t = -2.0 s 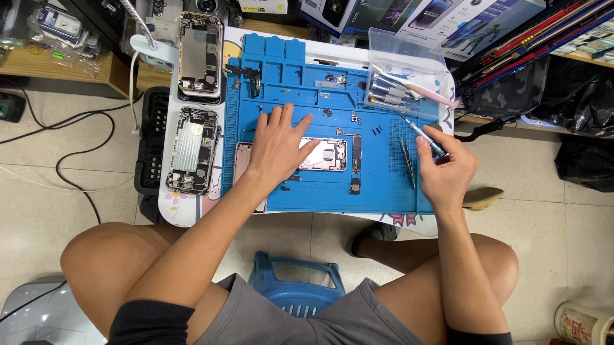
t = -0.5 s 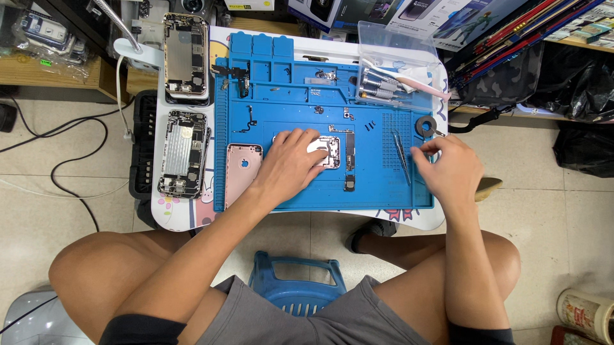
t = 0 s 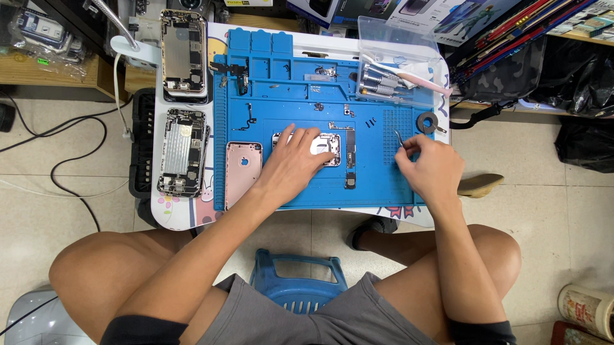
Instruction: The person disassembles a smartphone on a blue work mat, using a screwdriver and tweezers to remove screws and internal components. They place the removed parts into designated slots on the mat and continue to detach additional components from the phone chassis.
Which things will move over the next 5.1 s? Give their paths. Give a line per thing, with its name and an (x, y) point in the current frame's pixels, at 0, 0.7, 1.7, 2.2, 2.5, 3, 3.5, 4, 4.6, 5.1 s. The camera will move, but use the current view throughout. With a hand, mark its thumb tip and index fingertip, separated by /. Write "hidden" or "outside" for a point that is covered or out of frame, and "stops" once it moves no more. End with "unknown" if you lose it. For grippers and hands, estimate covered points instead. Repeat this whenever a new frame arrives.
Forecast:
blue precision screwdriver: (429, 151) (426, 153) (426, 153) (426, 153) (426, 153) (427, 153) (409, 135) (357, 142) stops
curved metal tweezers: (403, 147) (363, 154) (408, 140) (401, 144) (404, 154) (404, 154) (404, 154) hidden hidden hidden
left hand: (320, 163)/(327, 156) (325, 161)/(328, 157) (325, 161)/(330, 156) (323, 164)/(330, 147) (322, 165)/(329, 145) (321, 167)/(331, 142) (320, 167)/(330, 144) (321, 164)/(331, 151) stops
right hand: (401, 151)/(406, 148) (361, 152)/(359, 153) (407, 144)/(411, 138) (403, 149)/(409, 144) (423, 149)/(433, 147) (431, 160)/(437, 164) (405, 137)/(409, 129) (357, 141)/(357, 142) stops

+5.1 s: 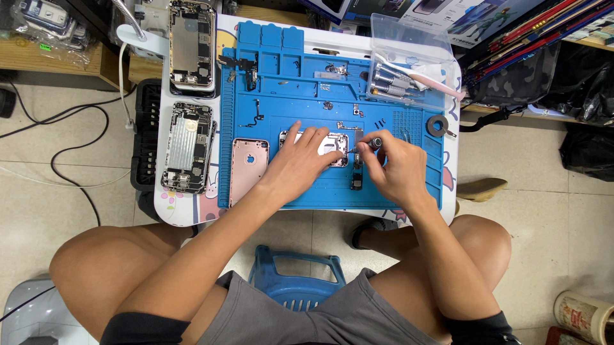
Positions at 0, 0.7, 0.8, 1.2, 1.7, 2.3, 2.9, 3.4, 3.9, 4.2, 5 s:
right hand: (362, 144)/(363, 143) (362, 144)/(362, 144) (361, 143)/(362, 144) (362, 143)/(362, 143) (362, 145)/(360, 135) (357, 136)/(352, 124) (360, 142)/(354, 133) (358, 139)/(354, 132) (356, 142)/(355, 132) (356, 146)/(356, 134) (358, 151)/(358, 141)

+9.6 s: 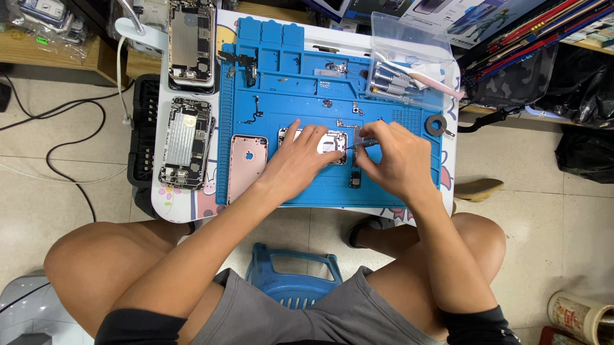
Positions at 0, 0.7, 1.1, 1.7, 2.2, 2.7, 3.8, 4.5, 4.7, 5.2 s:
blue precision screwdriver: (366, 144) (443, 144) (441, 150) (433, 154) (422, 158) stops
curved metal tweezers: hidden (409, 155) (409, 155) (410, 145) (402, 139) (425, 135) (402, 126) (411, 138) (411, 139) (376, 148)
right hand: (359, 144)/(362, 134) (440, 149)/(446, 138) (432, 157)/(441, 147) (407, 148)/(414, 148) (415, 140)/(411, 125) (412, 127)/(402, 135) (393, 128)/(391, 120) (403, 141)/(408, 135) (398, 134)/(401, 134) (363, 148)/(363, 147)

